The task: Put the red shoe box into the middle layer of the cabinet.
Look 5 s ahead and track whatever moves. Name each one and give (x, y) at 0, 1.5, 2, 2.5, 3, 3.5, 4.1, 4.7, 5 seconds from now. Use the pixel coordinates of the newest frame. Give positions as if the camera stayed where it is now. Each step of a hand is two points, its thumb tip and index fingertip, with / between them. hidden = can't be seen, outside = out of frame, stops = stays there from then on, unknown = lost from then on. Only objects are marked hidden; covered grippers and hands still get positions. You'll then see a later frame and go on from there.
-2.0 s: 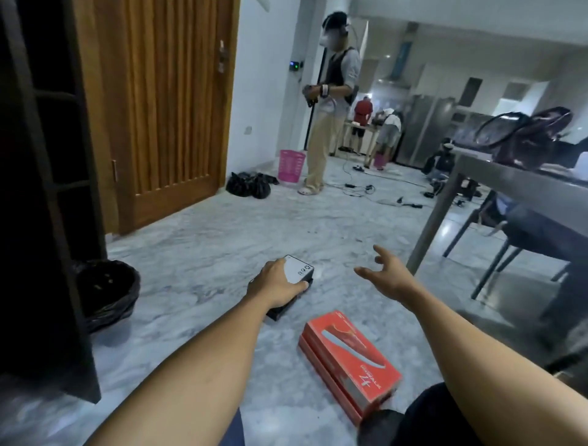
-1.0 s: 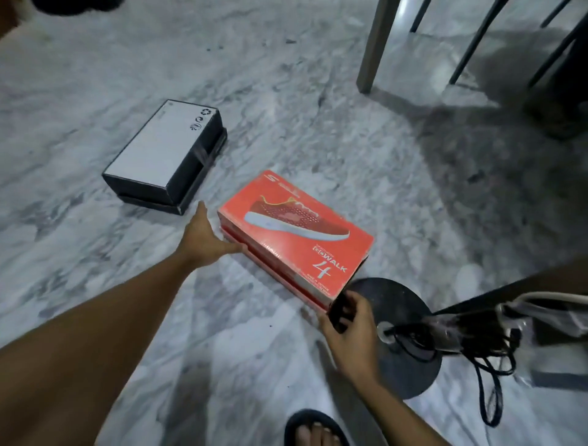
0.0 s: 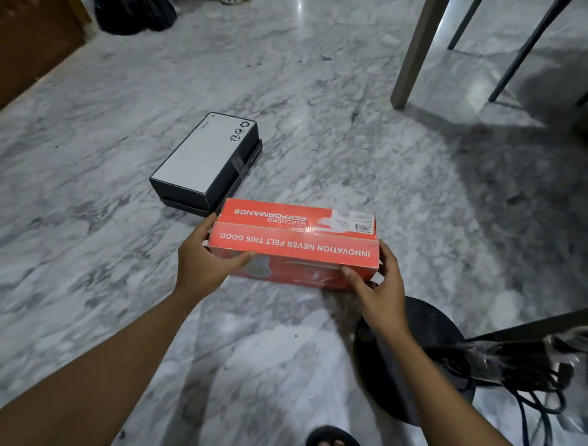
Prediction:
red shoe box: (296, 243) (290, 249) (234, 215) hidden hidden hidden hidden hidden hidden
left hand: (252, 254)/(220, 214) (259, 289)/(225, 238) (193, 265)/(148, 199) unknown
right hand: (345, 269)/(373, 239) (321, 295)/(350, 246) (290, 258)/(329, 193) unknown

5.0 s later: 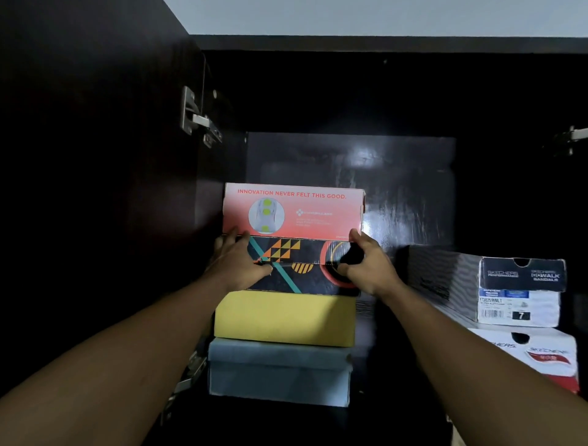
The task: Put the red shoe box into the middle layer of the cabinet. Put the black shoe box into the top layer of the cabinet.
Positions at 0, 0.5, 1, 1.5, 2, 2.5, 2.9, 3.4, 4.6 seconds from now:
left hand: (273, 263)/(246, 226) (272, 273)/(253, 239) (347, 305)/(309, 255) unknown
right hand: (337, 266)/(353, 230) (348, 267)/(361, 226) (508, 301)/(514, 237) unknown

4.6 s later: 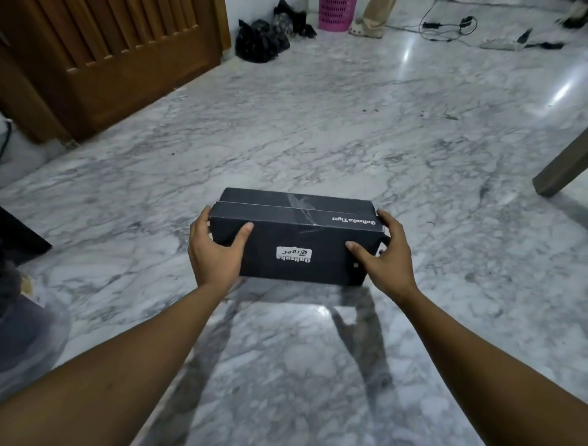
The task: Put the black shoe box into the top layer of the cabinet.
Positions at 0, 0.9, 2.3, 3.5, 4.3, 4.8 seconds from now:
black shoe box: (296, 236) (296, 261) hidden hidden hidden hidden
left hand: (247, 223)/(209, 205) (262, 295)/(227, 253) unknown
right hand: (350, 243)/(377, 210) (335, 304)/(365, 248) unknown

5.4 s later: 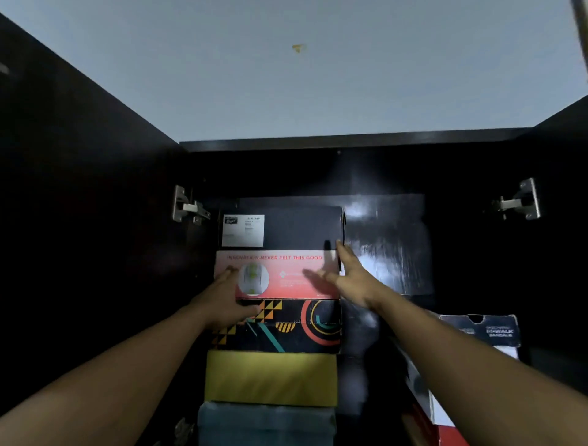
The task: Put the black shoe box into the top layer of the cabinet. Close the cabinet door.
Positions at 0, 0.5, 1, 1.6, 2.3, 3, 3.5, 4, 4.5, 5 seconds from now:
left cabinet door: (83, 267) (83, 267) (83, 267) (69, 394) (229, 376) (254, 349) (253, 369) stops
right cabinet door: (565, 267) (565, 267) (565, 267) (565, 267) (565, 267) (565, 267) (565, 267) (565, 267) outside (458, 376)
left hand: (263, 310)/(241, 268) (254, 319)/(235, 262) outside outside (285, 400)/(276, 308) (262, 394)/(272, 318) (321, 420)/(311, 338) unknown
right hand: (313, 268)/(337, 237) (336, 269)/(356, 230) (177, 353)/(210, 275) outside (302, 344)/(307, 267) (324, 375)/(334, 296) (369, 385)/(372, 313) unknown

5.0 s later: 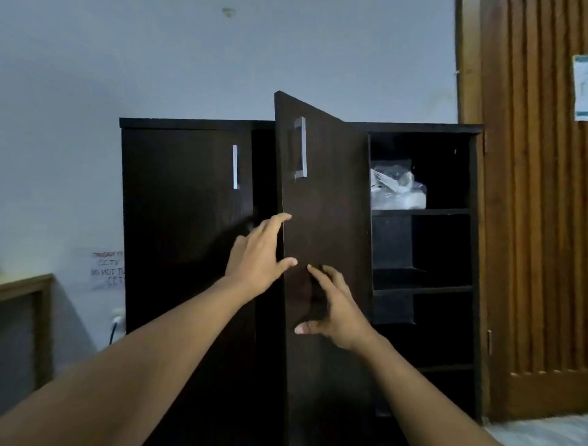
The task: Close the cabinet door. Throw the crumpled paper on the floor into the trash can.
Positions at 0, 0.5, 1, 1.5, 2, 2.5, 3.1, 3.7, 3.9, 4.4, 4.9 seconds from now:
right cabinet door: (326, 280) (324, 267) (332, 261) outside stops
left hand: (298, 259)/(287, 211) (267, 305)/(258, 248) (262, 320)/(257, 269) (224, 428)/(223, 362) outside outside outside outside outside outside outside
right hand: (296, 331)/(307, 264) (289, 340)/(295, 278) (292, 340)/(292, 284) (287, 414)/(292, 355) outside outside outside outside outside outside outside

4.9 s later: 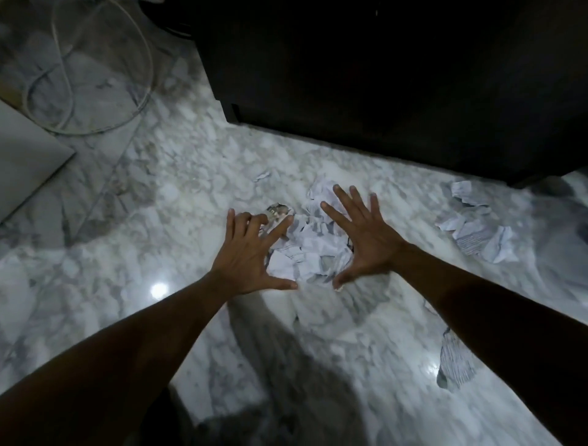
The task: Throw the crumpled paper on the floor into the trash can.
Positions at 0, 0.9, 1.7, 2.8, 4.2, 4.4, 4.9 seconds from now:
bunch of crumpled white paper: (280, 248) (277, 233) (282, 232) (284, 213) (271, 236) (273, 235) (285, 286)
bunch of crumpled white paper: (326, 241) (326, 229) (333, 234) (353, 219) (338, 238) (337, 234) (371, 283)
left hand: (296, 286)/(287, 219) (298, 232)/(284, 226) (299, 231)/(288, 227) (299, 214)/(292, 206) (298, 239)/(278, 227) (293, 233)/(278, 234) (306, 276)/(297, 286)
right hand: (330, 286)/(323, 203) (315, 240)/(324, 227) (331, 239)/(316, 222) (326, 215)/(347, 216) (321, 238)/(332, 232) (322, 227)/(331, 230) (351, 270)/(354, 278)

